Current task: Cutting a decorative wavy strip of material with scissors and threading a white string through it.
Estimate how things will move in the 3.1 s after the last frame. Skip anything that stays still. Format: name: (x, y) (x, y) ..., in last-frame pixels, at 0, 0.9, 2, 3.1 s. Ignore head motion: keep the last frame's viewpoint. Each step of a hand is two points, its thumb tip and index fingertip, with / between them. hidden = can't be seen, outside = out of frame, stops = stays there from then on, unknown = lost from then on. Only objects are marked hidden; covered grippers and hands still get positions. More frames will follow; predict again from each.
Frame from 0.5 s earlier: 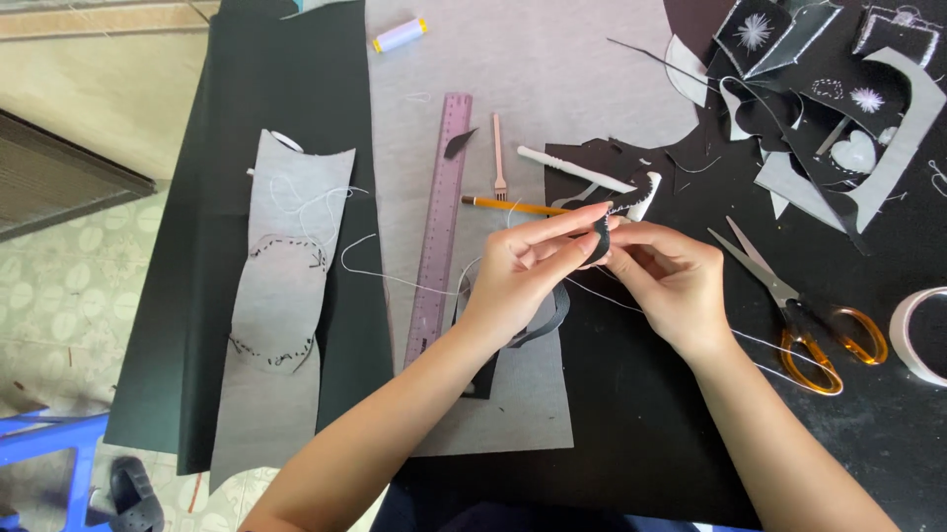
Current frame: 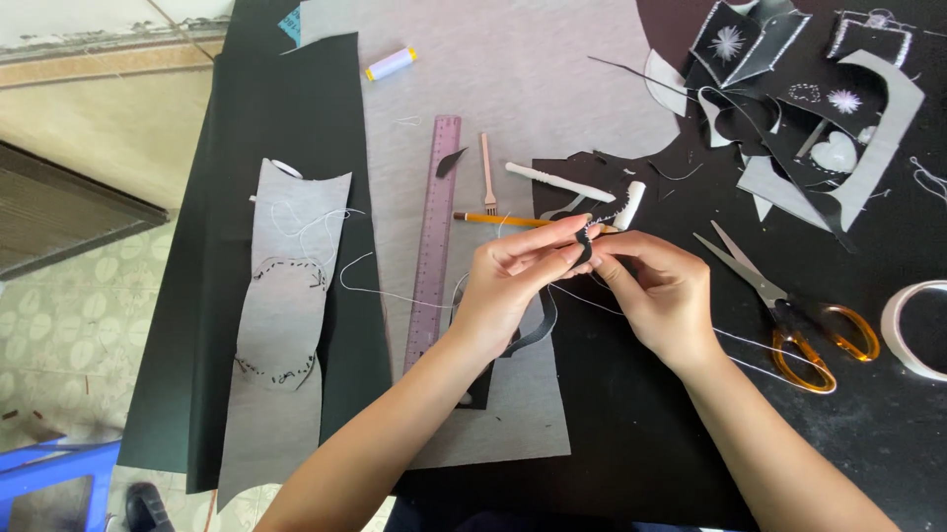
white string: (595, 304) (599, 308) (603, 312) (722, 418)
left hand: (582, 254)/(582, 213) (589, 263)/(589, 221) (582, 265)/(588, 220) (675, 220)/(705, 138)
right hand: (582, 253)/(577, 249) (595, 255)/(589, 253) (588, 260)/(585, 258) (704, 206)/(703, 193)

